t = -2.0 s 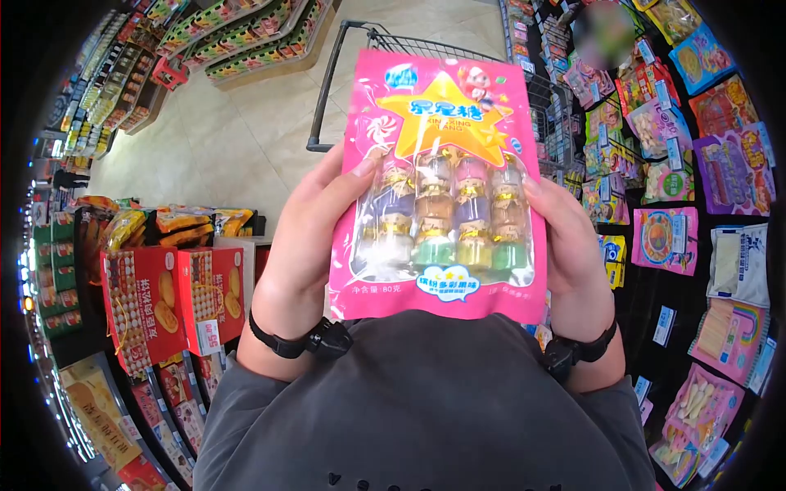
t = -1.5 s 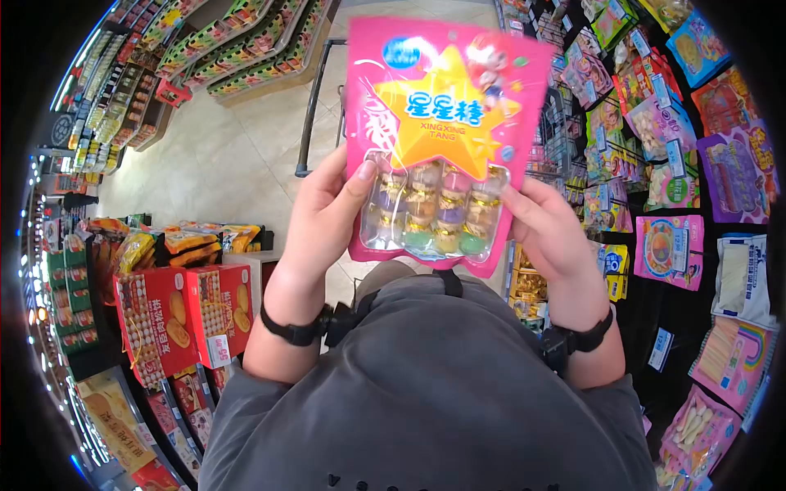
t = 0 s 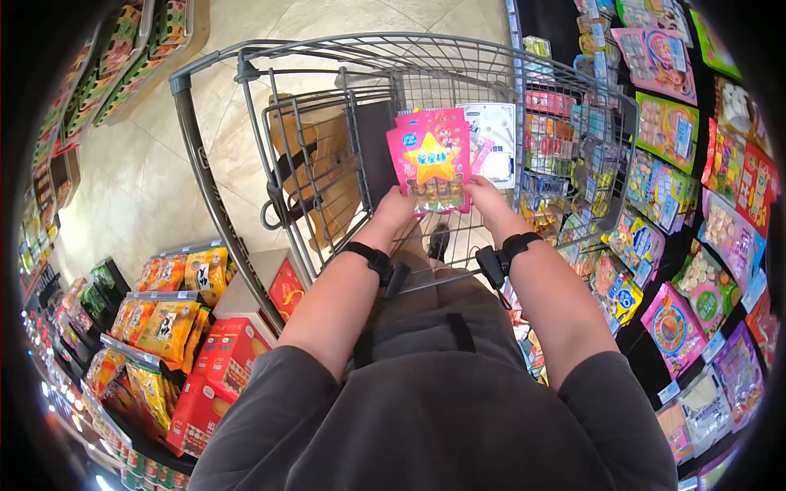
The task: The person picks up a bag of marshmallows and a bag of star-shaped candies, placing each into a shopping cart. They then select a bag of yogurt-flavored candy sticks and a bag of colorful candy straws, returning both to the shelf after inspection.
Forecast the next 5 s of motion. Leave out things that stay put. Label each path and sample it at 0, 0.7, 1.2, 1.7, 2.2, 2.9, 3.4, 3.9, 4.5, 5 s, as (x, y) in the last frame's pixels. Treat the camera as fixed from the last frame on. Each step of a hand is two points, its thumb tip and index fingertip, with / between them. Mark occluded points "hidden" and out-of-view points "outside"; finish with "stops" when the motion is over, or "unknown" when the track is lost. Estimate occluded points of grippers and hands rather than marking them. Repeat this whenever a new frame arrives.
pink star candy bag: (431, 167) (433, 154) stops
white and blue yogurt candy stick bag: (493, 144) (493, 144) (493, 144) (493, 144) (492, 146) (559, 161) (631, 341) outside outside (617, 485)
left hand: (416, 193)/(403, 189) (454, 182)/(455, 180) (479, 159)/(481, 162) (498, 167)/(492, 162) (492, 164)/(489, 163) (538, 207)/(529, 187) (539, 458)/(550, 408) outside outside outside/(603, 489)
right hand: (461, 186)/(465, 175) (503, 178)/(499, 183) (529, 169)/(527, 170) (512, 158)/(514, 154) (508, 159)/(506, 160) (588, 190)/(576, 185) (618, 391)/(613, 358) outside outside outside

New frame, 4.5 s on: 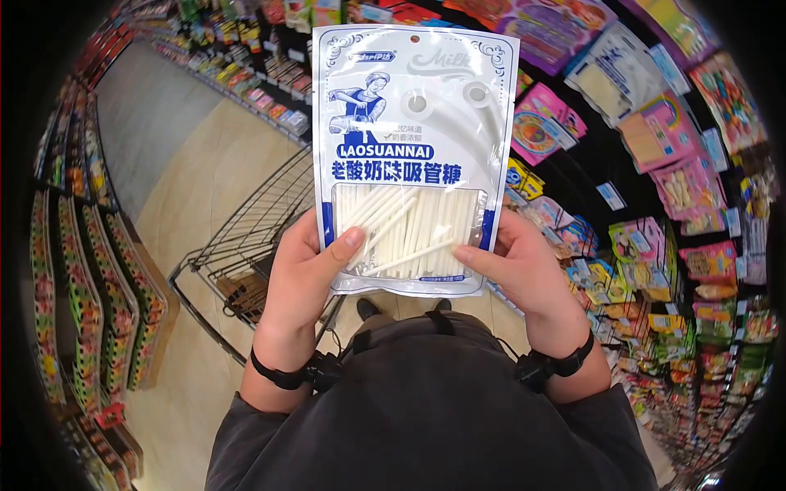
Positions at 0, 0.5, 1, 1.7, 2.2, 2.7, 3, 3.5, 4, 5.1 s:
white and blue yogurt candy stick bag: (411, 163) (597, 203) (615, 253) (627, 175) (608, 103) (612, 96) (615, 95) (618, 81) stops
left hand: (361, 228)/(367, 202) (560, 241)/(552, 218) (590, 275)/(587, 273) (598, 185)/(597, 181) (571, 95)/(571, 96) (578, 80)/(579, 80) (583, 76)/(585, 80) (588, 71)/(591, 76) (577, 71)/(576, 72) (565, 156)/(566, 136)
right hand: (458, 253)/(447, 216) (608, 286)/(601, 255) (627, 287)/(614, 282) (639, 217)/(628, 209) (621, 146)/(612, 138) (619, 138)/(613, 134) (624, 136)/(620, 131) (630, 125)/(625, 120) (622, 127)/(621, 120) (644, 240)/(641, 230)

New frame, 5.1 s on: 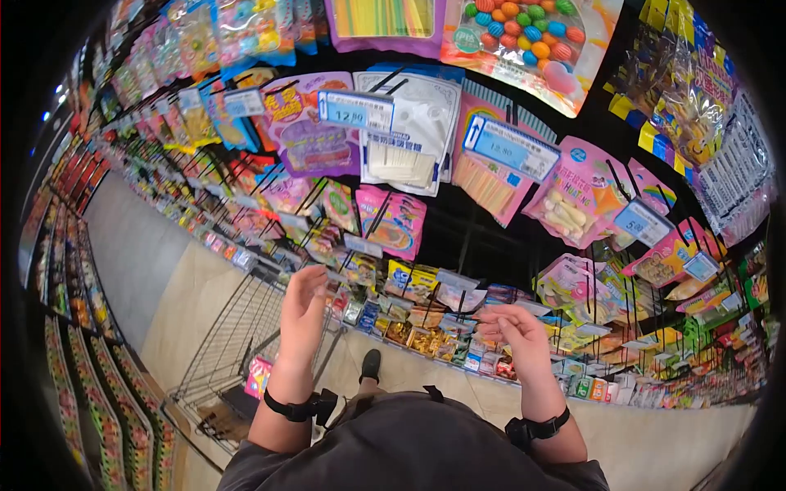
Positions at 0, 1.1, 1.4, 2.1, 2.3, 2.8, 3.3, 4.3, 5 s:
pink star candy bag: (259, 378) (259, 378) (259, 378) (259, 378) (259, 378) (259, 378) (271, 383) (187, 397) (176, 421)
left hand: (323, 292)/(320, 269) (205, 442)/(194, 428) (182, 464)/(176, 453) (202, 449)/(201, 440) (216, 430)/(216, 423) (267, 400)/(272, 401) (275, 397)/(281, 399) (182, 417)/(181, 413) (175, 456)/(167, 433)
right hand: (502, 321)/(493, 310) (339, 407)/(332, 401) (263, 424)/(260, 417) (222, 408)/(222, 405) (221, 381)/(223, 380) (273, 367)/(277, 368) (280, 373)/(284, 372) (195, 391)/(198, 389) (196, 447)/(194, 430)

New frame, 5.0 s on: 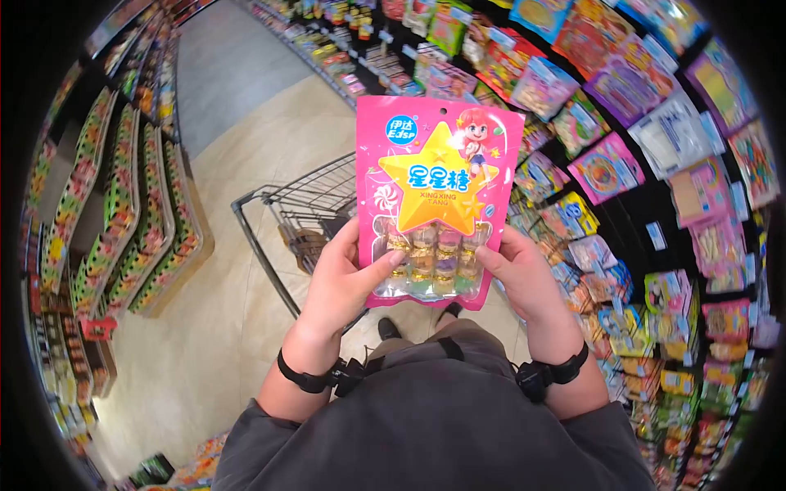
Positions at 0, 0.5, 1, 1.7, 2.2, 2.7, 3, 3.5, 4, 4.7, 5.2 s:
pink star candy bag: (434, 203) (631, 298) (676, 400) (709, 381) (729, 350) (728, 348) (729, 347) (729, 331) (724, 319) stops
left hand: (403, 256)/(394, 212) (605, 327)/(607, 291) (663, 408)/(670, 390) (704, 378)/(706, 372) (723, 342)/(724, 338) (723, 339)/(724, 335) (724, 340)/(724, 336) (720, 324)/(721, 321) (716, 315)/(715, 310) (700, 325)/(703, 317) (666, 329)/(669, 315)
right hand: (477, 251)/(468, 226) (624, 341)/(625, 321) (658, 422)/(661, 412) (692, 401)/(698, 393) (714, 370)/(719, 363) (713, 368)/(717, 361) (715, 368)/(717, 362) (716, 353)/(719, 349) (709, 346)/(711, 340) (703, 358)/(704, 355) (704, 338)/(704, 335)

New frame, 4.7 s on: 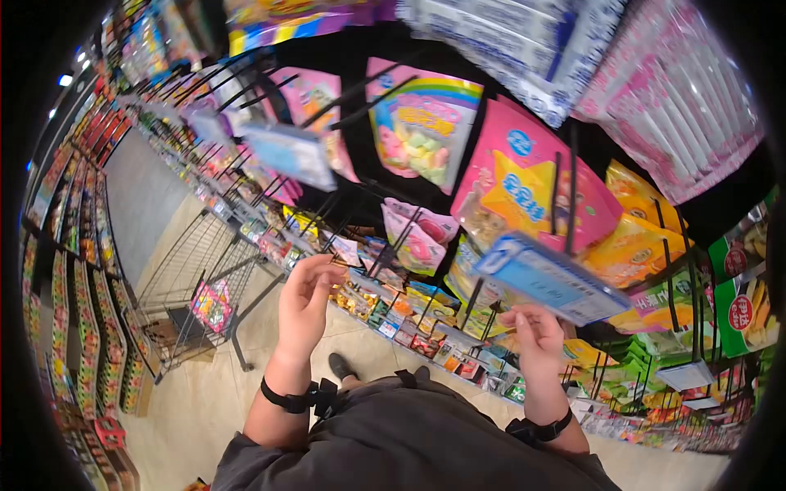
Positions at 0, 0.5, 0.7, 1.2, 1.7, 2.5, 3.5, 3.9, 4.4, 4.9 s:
pink star candy bag: (211, 307) (211, 307) (211, 307) (211, 307) (211, 307) (211, 307) (208, 298) (180, 287) (151, 282) (139, 272)
left hand: (328, 276)/(331, 259) (179, 314)/(177, 300) (132, 341)/(131, 331) (124, 376)/(123, 370) (107, 318)/(106, 315) (178, 311)/(182, 312) (196, 307)/(198, 311) (169, 295)/(169, 297) (140, 290)/(143, 291) (127, 287)/(126, 280)
right hand: (519, 317)/(516, 310) (333, 299)/(328, 293) (224, 291)/(222, 286) (159, 298)/(157, 296) (155, 242)/(154, 242) (189, 273)/(193, 277) (210, 293)/(214, 293) (186, 278)/(188, 281) (153, 266)/(155, 272) (148, 270)/(151, 272)

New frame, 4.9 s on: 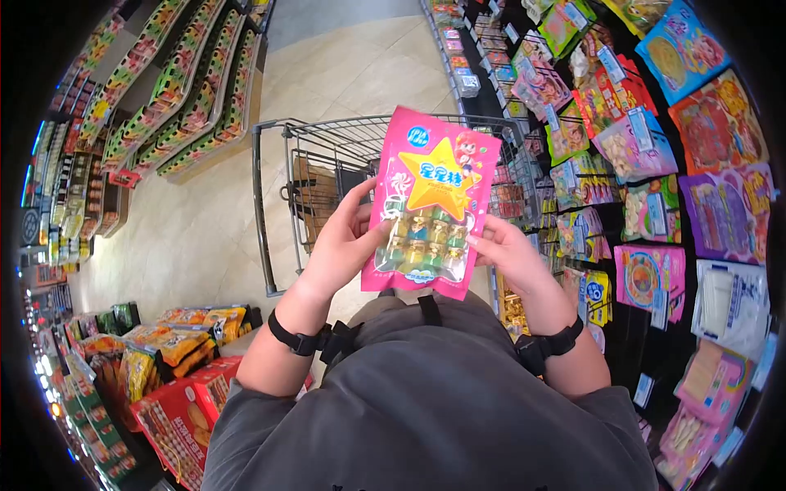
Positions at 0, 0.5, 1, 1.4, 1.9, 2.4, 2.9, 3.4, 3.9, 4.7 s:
pink star candy bag: (431, 203) (396, 289) (462, 381) outside outside outside outside outside outside outside
left hand: (389, 227)/(380, 185) (287, 313)/(293, 272) (396, 402)/(423, 355) outside/(501, 486) outside outside outside outside outside outside
right hand: (469, 239)/(459, 229) (421, 355)/(423, 331) (469, 429)/(470, 418) outside outside outside outside outside outside outside

